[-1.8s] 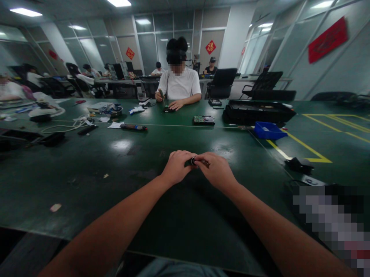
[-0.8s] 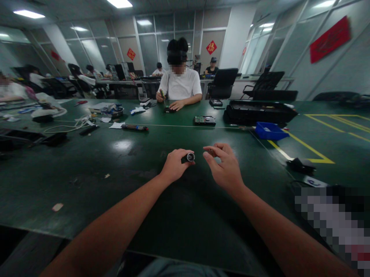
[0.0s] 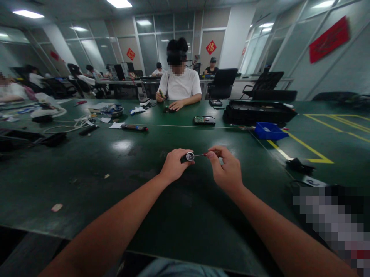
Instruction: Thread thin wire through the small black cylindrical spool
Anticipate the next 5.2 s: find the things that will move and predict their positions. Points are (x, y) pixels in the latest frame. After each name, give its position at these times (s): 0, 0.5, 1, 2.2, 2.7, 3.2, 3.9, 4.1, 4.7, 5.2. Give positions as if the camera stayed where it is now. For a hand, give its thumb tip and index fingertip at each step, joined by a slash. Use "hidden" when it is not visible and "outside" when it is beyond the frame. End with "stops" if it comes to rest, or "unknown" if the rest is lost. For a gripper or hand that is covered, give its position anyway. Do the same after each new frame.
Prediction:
right hand: (210, 152)/(208, 150) (209, 154)/(206, 145) (209, 152)/(204, 150) (206, 152)/(207, 155) (206, 157)/(201, 155) (220, 146)/(214, 150) (205, 155)/(205, 156) (204, 157)/(202, 159) (217, 148)/(212, 150) (216, 148)/(212, 150)

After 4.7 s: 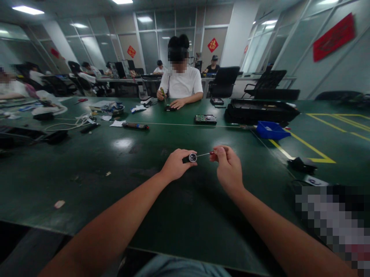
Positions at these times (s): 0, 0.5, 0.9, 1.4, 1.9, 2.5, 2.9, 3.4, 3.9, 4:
thin red-handled screwdriver: (211, 153) (211, 153) (207, 156) (205, 157) (210, 152) (210, 152) (206, 155) (207, 153) (211, 152) (211, 152)
right hand: (219, 146)/(214, 149) (218, 147)/(214, 149) (205, 154)/(211, 160) (206, 158)/(202, 157) (220, 144)/(215, 148) (217, 147)/(212, 148) (206, 153)/(209, 157) (212, 150)/(209, 149) (219, 145)/(215, 148) (218, 146)/(214, 149)

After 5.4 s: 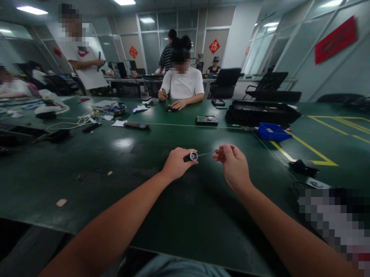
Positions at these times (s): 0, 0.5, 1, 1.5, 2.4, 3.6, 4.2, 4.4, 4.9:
thin red-handled screwdriver: (213, 152) (209, 155) (207, 158) (213, 152) (211, 153) (210, 153) (212, 153) (209, 156) (210, 159)
right hand: (224, 143)/(220, 147) (209, 153)/(212, 157) (209, 159)/(203, 156) (224, 145)/(218, 149) (218, 149)/(214, 149) (218, 148)/(213, 150) (219, 148)/(216, 149) (210, 152)/(213, 157) (204, 157)/(213, 162)

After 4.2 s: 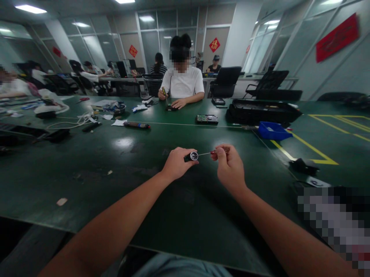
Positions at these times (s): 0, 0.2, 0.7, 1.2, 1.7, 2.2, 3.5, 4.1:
thin red-handled screwdriver: (212, 152) (209, 156) (210, 158) (208, 157) (207, 158) (212, 152) (207, 156) (212, 152)
right hand: (219, 147)/(216, 148) (210, 152)/(213, 156) (204, 156)/(214, 162) (208, 156)/(206, 157) (208, 158)/(203, 153) (222, 144)/(217, 149) (207, 159)/(204, 156) (219, 147)/(214, 148)

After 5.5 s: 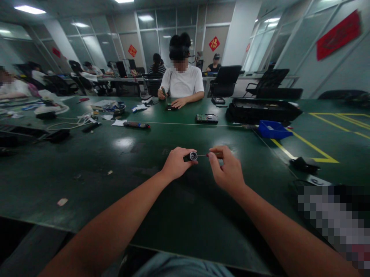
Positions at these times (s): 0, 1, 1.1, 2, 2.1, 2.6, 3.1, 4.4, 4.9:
right hand: (210, 154)/(209, 151) (221, 144)/(217, 147) (221, 145)/(216, 146) (215, 148)/(213, 149) (211, 150)/(214, 156) (208, 158)/(203, 157) (221, 144)/(215, 147) (210, 154)/(208, 153) (222, 143)/(217, 148)

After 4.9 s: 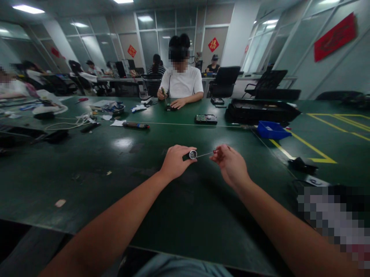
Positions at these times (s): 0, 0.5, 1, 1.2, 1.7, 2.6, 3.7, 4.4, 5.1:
right hand: (221, 144)/(217, 149) (218, 146)/(215, 148) (209, 156)/(206, 154) (210, 153)/(206, 158) (213, 151)/(209, 146) (220, 145)/(216, 147) (212, 152)/(210, 151) (217, 151)/(213, 150) (216, 149)/(214, 151)

